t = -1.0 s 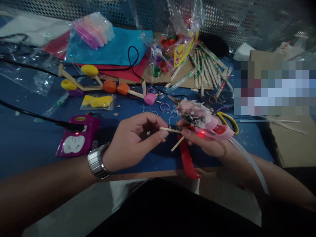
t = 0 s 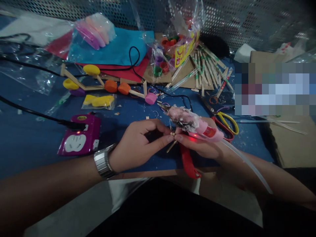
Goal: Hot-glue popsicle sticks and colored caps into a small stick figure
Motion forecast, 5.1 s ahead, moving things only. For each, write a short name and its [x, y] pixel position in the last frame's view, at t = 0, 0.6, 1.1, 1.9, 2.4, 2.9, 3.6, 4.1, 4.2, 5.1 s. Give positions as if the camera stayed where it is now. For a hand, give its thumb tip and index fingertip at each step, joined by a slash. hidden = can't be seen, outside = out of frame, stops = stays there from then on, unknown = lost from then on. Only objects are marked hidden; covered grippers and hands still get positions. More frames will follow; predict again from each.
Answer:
pink hot glue gun: [193, 124] [196, 122] [193, 125] [192, 127] [195, 126] [191, 127] [191, 129] [191, 128] [192, 128] [204, 112]
thin wooden stick: [173, 134] [173, 135] [172, 136] [172, 138] [171, 139] [173, 138] [171, 143] [170, 140] [168, 138] [163, 130]
thin wooden stick: [172, 146] [172, 145] [172, 147] [172, 150] [172, 149] [172, 149] [173, 152] [174, 152] [174, 152] [175, 124]
left hand: [176, 136]/[170, 137] [175, 137]/[170, 138] [174, 136]/[169, 139] [174, 139]/[169, 141] [173, 137]/[168, 140] [175, 139]/[170, 142] [174, 139]/[169, 140] [173, 133]/[166, 135] [173, 130]/[166, 133] [167, 121]/[163, 123]
right hand: [172, 137]/[177, 137] [173, 135]/[176, 135] [172, 138]/[175, 138] [172, 141]/[176, 142] [174, 139]/[177, 140] [175, 138]/[177, 141] [176, 143]/[182, 143] [176, 142]/[184, 144] [176, 142]/[182, 143] [178, 121]/[183, 121]

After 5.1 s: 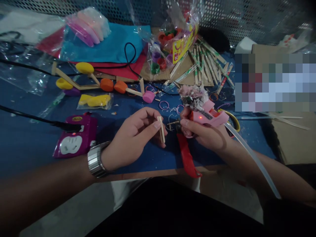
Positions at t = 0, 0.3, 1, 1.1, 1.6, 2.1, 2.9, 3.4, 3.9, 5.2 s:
pink hot glue gun: [203, 110] [206, 111] [198, 116] [197, 118] [205, 113] [208, 110] [196, 123] [197, 120] [194, 123] hidden
thin wooden stick: [161, 130] [163, 129] [169, 140] [169, 141] [171, 137] [171, 121] [168, 130] [167, 129] [166, 131] [167, 134]
thin wooden stick: [174, 123] [172, 117] hidden hidden hidden hidden hidden hidden hidden hidden
left hand: [165, 120]/[161, 122] [169, 131]/[161, 118] [172, 135]/[163, 125] [173, 135]/[163, 127] [155, 117]/[150, 112] [168, 136]/[167, 121] [172, 128]/[168, 135] [171, 131]/[166, 135] [169, 131]/[168, 136] [170, 138]/[174, 140]
right hand: [177, 120]/[182, 119] [179, 121]/[187, 122] [172, 132]/[184, 129] [172, 135]/[184, 131] [178, 128]/[188, 126] [180, 120]/[189, 119] [170, 136]/[179, 135] [171, 138]/[178, 132] [173, 136]/[179, 138] unknown

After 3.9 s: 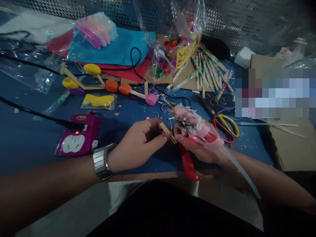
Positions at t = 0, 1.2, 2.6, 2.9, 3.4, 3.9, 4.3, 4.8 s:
thin wooden stick: [168, 133] [169, 136] [169, 136] [170, 136] [170, 139] [171, 140] [172, 139] [169, 135]
left hand: [172, 134]/[170, 139] [172, 141]/[175, 143] [173, 139]/[174, 143] [173, 139]/[174, 144] [173, 143]/[174, 146] [171, 145]/[173, 149] [173, 143]/[175, 146] [173, 138]/[172, 142]

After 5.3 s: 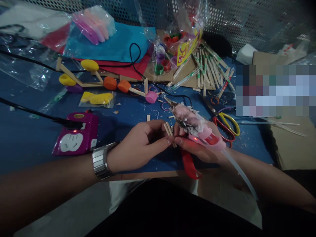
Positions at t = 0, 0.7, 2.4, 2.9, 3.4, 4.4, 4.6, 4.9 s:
pink hot glue gun: [197, 128] [204, 124] [207, 123] [213, 119] [208, 120] [206, 123] [203, 124] [201, 129]
thin wooden stick: [170, 134] [177, 128] [179, 130] [178, 129] [179, 130] [178, 129] [177, 129] [175, 131]
left hand: [174, 137]/[170, 142] [169, 135]/[168, 125] [173, 140]/[170, 143] [172, 137]/[166, 143] [173, 139]/[167, 142] [170, 136]/[166, 140] [169, 136]/[165, 140] [166, 134]/[161, 138]
right hand: [174, 144]/[181, 140] [177, 137]/[183, 134] [174, 141]/[186, 136] [183, 129]/[190, 128] [175, 134]/[183, 132] [177, 134]/[181, 129] [176, 134]/[181, 131] [178, 133]/[181, 132]

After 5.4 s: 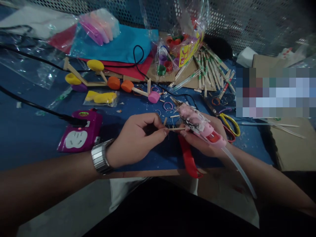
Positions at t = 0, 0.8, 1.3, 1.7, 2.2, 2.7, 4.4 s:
pink hot glue gun: [201, 126] [202, 121] [203, 122] [208, 120] [205, 119] [204, 121] [220, 114]
thin wooden stick: [176, 129] [175, 129] [173, 125] [174, 124] [175, 123] [181, 138] [171, 115]
left hand: [168, 130]/[160, 136] [168, 129]/[159, 137] [164, 123]/[156, 131] [162, 122]/[155, 129] [163, 120]/[158, 128] [172, 128]/[167, 138] [160, 114]/[158, 121]
right hand: [180, 134]/[185, 132] [178, 132]/[184, 130] [181, 131]/[189, 131] [186, 128]/[190, 126] [185, 126]/[186, 125] [181, 127]/[184, 127] [188, 117]/[194, 121]

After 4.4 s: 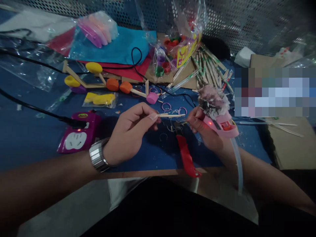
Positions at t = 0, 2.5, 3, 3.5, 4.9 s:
pink hot glue gun: [217, 114] [225, 124] [213, 135] [207, 133] [207, 121]
thin wooden stick: [169, 116] [186, 129] [179, 134] [177, 134] [170, 124]
left hand: [158, 114]/[156, 122] [157, 117]/[161, 124] [171, 137]/[174, 137] [172, 140]/[171, 143] [171, 131]/[166, 136]
right hand: [186, 118]/[192, 121] [194, 124]/[201, 129] [185, 133]/[185, 132] [178, 135]/[182, 132] [179, 124]/[184, 127]

